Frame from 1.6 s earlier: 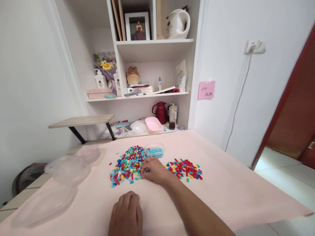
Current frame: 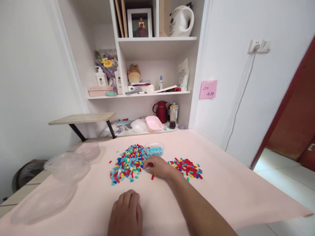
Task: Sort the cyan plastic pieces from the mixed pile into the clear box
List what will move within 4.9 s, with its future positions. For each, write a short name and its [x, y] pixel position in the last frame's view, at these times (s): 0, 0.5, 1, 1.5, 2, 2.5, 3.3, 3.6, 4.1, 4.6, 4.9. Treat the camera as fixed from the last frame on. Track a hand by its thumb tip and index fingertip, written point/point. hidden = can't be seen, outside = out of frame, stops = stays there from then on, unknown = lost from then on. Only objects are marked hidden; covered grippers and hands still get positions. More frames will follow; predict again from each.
small cyan plastic piece: [147, 169] [146, 170] [153, 151] hidden hidden hidden hidden hidden hidden hidden hidden
right hand: [149, 172]/[144, 170] [149, 171]/[144, 172] [153, 150]/[151, 151] [154, 149]/[150, 149] [144, 174]/[139, 175] [145, 175]/[143, 174] [158, 146]/[157, 143] [147, 157]/[143, 158] [140, 175]/[133, 180] [141, 182]/[136, 180] [141, 182]/[137, 180]

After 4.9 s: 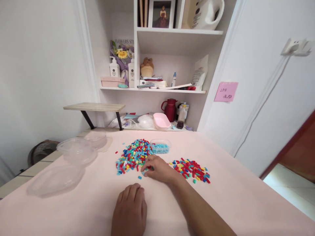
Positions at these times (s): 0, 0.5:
small cyan plastic piece: [143, 173] [147, 159]
right hand: [145, 175]/[141, 173] [148, 160]/[146, 159]

